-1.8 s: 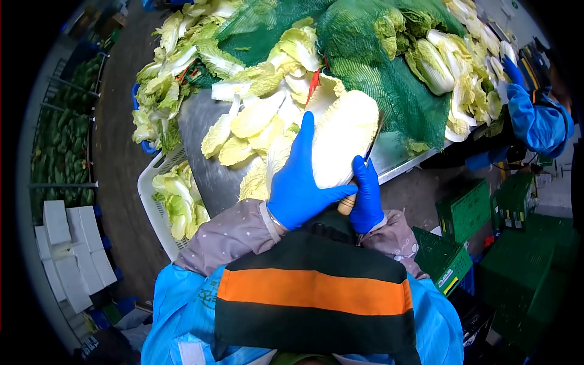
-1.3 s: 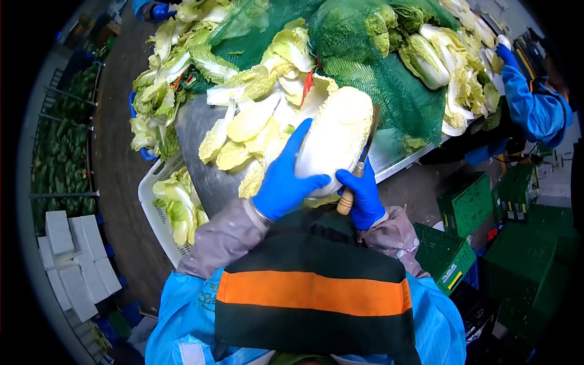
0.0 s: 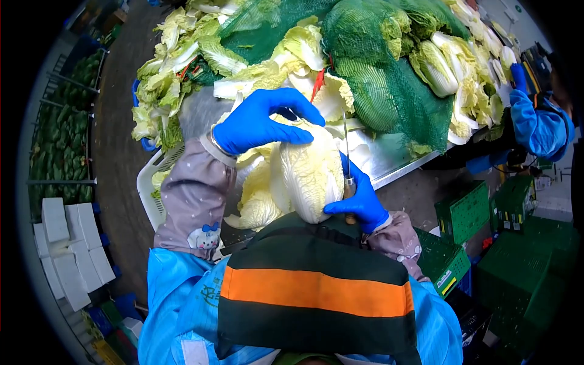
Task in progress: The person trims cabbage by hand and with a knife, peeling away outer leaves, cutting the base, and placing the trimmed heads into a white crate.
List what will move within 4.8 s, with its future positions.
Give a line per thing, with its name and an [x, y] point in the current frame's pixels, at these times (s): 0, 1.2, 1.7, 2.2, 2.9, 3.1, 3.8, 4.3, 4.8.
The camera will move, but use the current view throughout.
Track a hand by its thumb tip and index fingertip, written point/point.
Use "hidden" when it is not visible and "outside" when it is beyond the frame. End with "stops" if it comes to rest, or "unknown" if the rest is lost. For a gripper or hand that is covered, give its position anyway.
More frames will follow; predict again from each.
pale napa cabbage: [312, 171] [310, 170] [319, 163] [349, 147] [363, 146] [352, 140] [332, 149] [313, 173] [308, 174]
curved knife with wooden handle: [348, 164] [346, 162] [353, 167] [369, 175] [369, 205] [363, 196] [342, 212] hidden hidden
broad pale cabbage leaf: hidden hidden [300, 171] [284, 173] [298, 163] hidden hidden hidden hidden
narrow white cabbage leaf: hidden hidden hidden hidden hidden hidden [297, 139] [213, 81] hidden
left hand: [304, 139]/[321, 118] [308, 142]/[318, 130] [285, 126]/[284, 120] [257, 160]/[257, 159] [281, 148]/[274, 129] [328, 168]/[326, 145] [302, 150]/[303, 142] [266, 95]/[245, 71] [248, 96]/[240, 87]
right hand: [325, 207]/[330, 154] [322, 199]/[330, 152] [329, 192]/[336, 151] [363, 163]/[352, 151] [390, 169]/[366, 151] [369, 170]/[363, 140] [343, 179]/[338, 151] [344, 187]/[319, 171] [333, 193]/[319, 168]

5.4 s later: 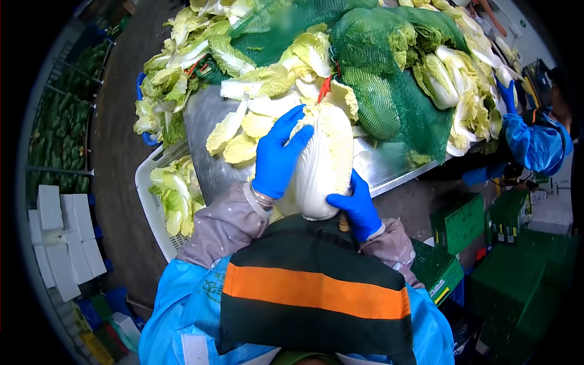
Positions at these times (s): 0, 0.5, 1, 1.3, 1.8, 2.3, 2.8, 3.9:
pale napa cabbage: [324, 162] [347, 143] [333, 162] [329, 141] [327, 141] [323, 161] [312, 173] [272, 136]
curved knife with wooden handle: [344, 221] [347, 198] [350, 175] [351, 162] [350, 160] [347, 163] [335, 165] [311, 182]
left hand: [310, 132]/[303, 114] [335, 176]/[321, 147] [325, 186]/[311, 177] [322, 172]/[306, 165] [324, 169]/[304, 153] [322, 178]/[305, 179] [316, 205]/[308, 185] [235, 238]/[223, 230]
right hand: [327, 196]/[332, 165] [332, 183]/[356, 150] [321, 194]/[345, 165] [323, 175]/[343, 143] [321, 176]/[342, 143] [324, 185]/[332, 157] [324, 201]/[325, 170] [292, 128]/[269, 134]

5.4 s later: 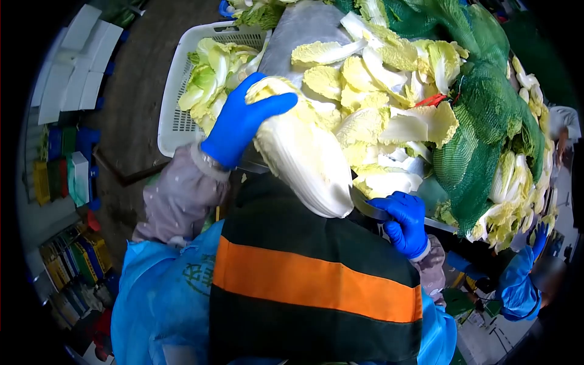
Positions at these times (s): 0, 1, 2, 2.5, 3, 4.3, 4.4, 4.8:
pale napa cabbage: [301, 151] [321, 150] [305, 167] [308, 168] [311, 165] [349, 182] [344, 180] [333, 174]
curved knife with wooden handle: [367, 206] [372, 211] [365, 216] [409, 179] [395, 165] [393, 161] [390, 160] [401, 167]
left hand: [290, 99]/[287, 88] [321, 99]/[307, 84] [285, 144]/[263, 122] [288, 142]/[268, 122] [302, 147]/[280, 120] [333, 200]/[339, 187] [325, 192]/[323, 181] [296, 128]/[298, 103]
right hand: [374, 225]/[373, 203] [392, 205]/[387, 195] [375, 235]/[377, 229] [365, 219]/[375, 186] [360, 202]/[361, 180] [369, 197]/[363, 162] [367, 196]/[362, 163] [367, 213]/[375, 164]

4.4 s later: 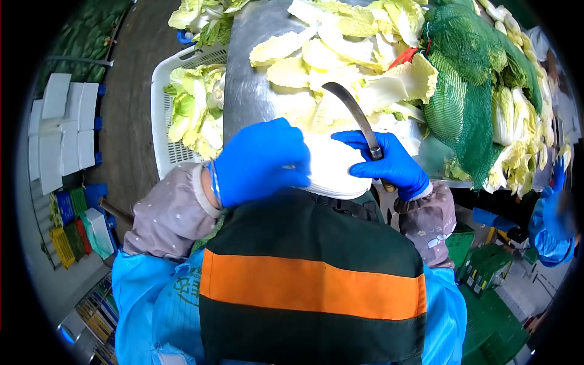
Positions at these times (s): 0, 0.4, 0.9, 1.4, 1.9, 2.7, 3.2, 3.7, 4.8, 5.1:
pale napa cabbage: [324, 164] [307, 162] [305, 180] [317, 189] [424, 137] [418, 124] [442, 112] [485, 123] hidden hidden
curved knife with wooden handle: [366, 130] [378, 134] [395, 143] [444, 167] [425, 178] [508, 158] [506, 147] [504, 156] [533, 133] [521, 159]
pale yellow cabbage leaf: hidden hidden [206, 171] [194, 153] hidden hidden hidden hidden hidden hidden
white cabbage leaf with yellow tip: hidden hidden hidden hidden hidden [452, 129] [442, 110] hidden [441, 116] [441, 116]
bunch of loose cabbage leaves: [310, 78] [310, 78] [310, 78] [310, 78] [310, 78] [310, 78] [310, 78] [310, 78] [305, 89] [240, 100]
left hand: [304, 183]/[297, 172] [258, 129]/[259, 104] [189, 146]/[200, 143] [201, 144]/[205, 91] [409, 184]/[408, 106] [434, 98]/[425, 109] [444, 67]/[453, 91] [483, 125]/[464, 96] [374, 117]/[378, 95] [292, 99]/[289, 79]
right hand: [351, 174]/[339, 142] [354, 193]/[349, 139] [356, 207]/[353, 153] [380, 226]/[389, 163] [398, 188]/[414, 157] [500, 163]/[493, 146] [482, 153]/[491, 127] [502, 163]/[490, 132] [531, 126]/[528, 118] [517, 155]/[511, 146]

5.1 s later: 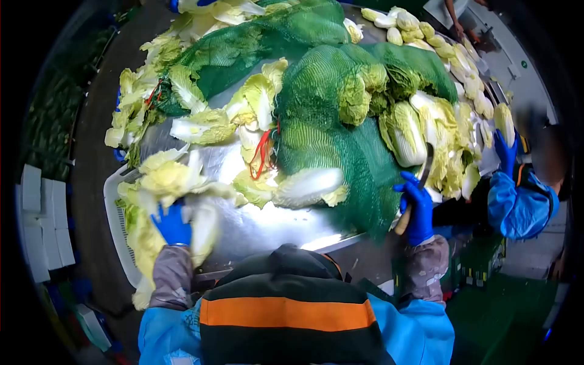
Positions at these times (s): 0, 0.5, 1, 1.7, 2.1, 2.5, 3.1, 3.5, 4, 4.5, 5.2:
curved knife with wooden handle: [420, 184] [330, 251] [396, 223] [361, 189] [309, 190] [246, 191] [217, 181] [240, 224] [223, 224] [230, 215] [261, 219]
green-leafed napa cabbage: hidden hidden [321, 161] [327, 163] [360, 173] [203, 212] [181, 205] [196, 224] [202, 229] [202, 228] [156, 212]
green mesh sack: [333, 132] [333, 132] [336, 138] [291, 137] stops
bunch of loose cabbage leaves: [164, 214] [145, 223] stops
left hand: [186, 217]/[179, 201] [243, 142]/[250, 119] [300, 192]/[294, 183] [316, 188]/[316, 160] [347, 219]/[322, 166] [196, 240]/[179, 199] [181, 234]/[165, 204] [201, 245]/[181, 205] [204, 249]/[187, 211] [206, 249]/[186, 212] [156, 220]/[148, 187]
right hand: [410, 184]/[403, 175] [312, 268]/[309, 251] [397, 208]/[390, 193] [354, 172]/[343, 165] [391, 185]/[382, 175] [237, 191]/[232, 178] [208, 175]/[211, 161] [234, 228]/[235, 217] [234, 237]/[233, 227] [238, 225]/[241, 221] [261, 223]/[265, 221]

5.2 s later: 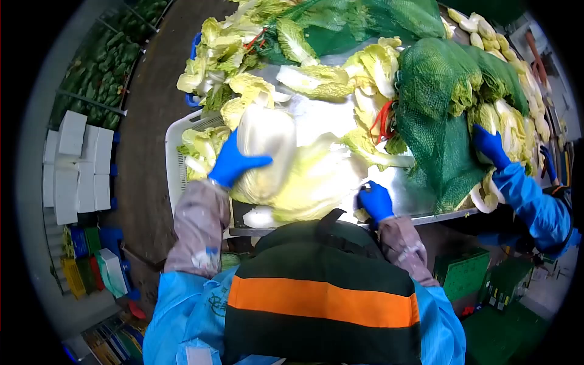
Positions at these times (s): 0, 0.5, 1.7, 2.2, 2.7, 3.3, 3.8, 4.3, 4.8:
curved knife with wooden handle: [361, 185] [351, 155] [355, 144] [352, 144] [348, 144] [347, 161] [330, 169] [332, 156] hidden
green-leafed napa cabbage: [265, 153] [320, 199] [328, 206] [326, 202] [251, 176] [316, 123] [301, 139] [299, 144] [300, 157]
left hand: [271, 160]/[258, 124] [310, 184]/[314, 169] [334, 202]/[344, 190] [339, 215]/[335, 177] [223, 183]/[244, 166] [317, 182]/[273, 123] [288, 172]/[262, 138] [264, 170]/[262, 145] [250, 156]/[275, 144]
right hand: [362, 189]/[363, 188] [332, 182]/[336, 168] [340, 162]/[339, 158] [338, 174]/[336, 166] [331, 169]/[331, 162] [334, 163]/[334, 143] [310, 169]/[315, 151] [300, 177]/[313, 147] [331, 207]/[316, 158]

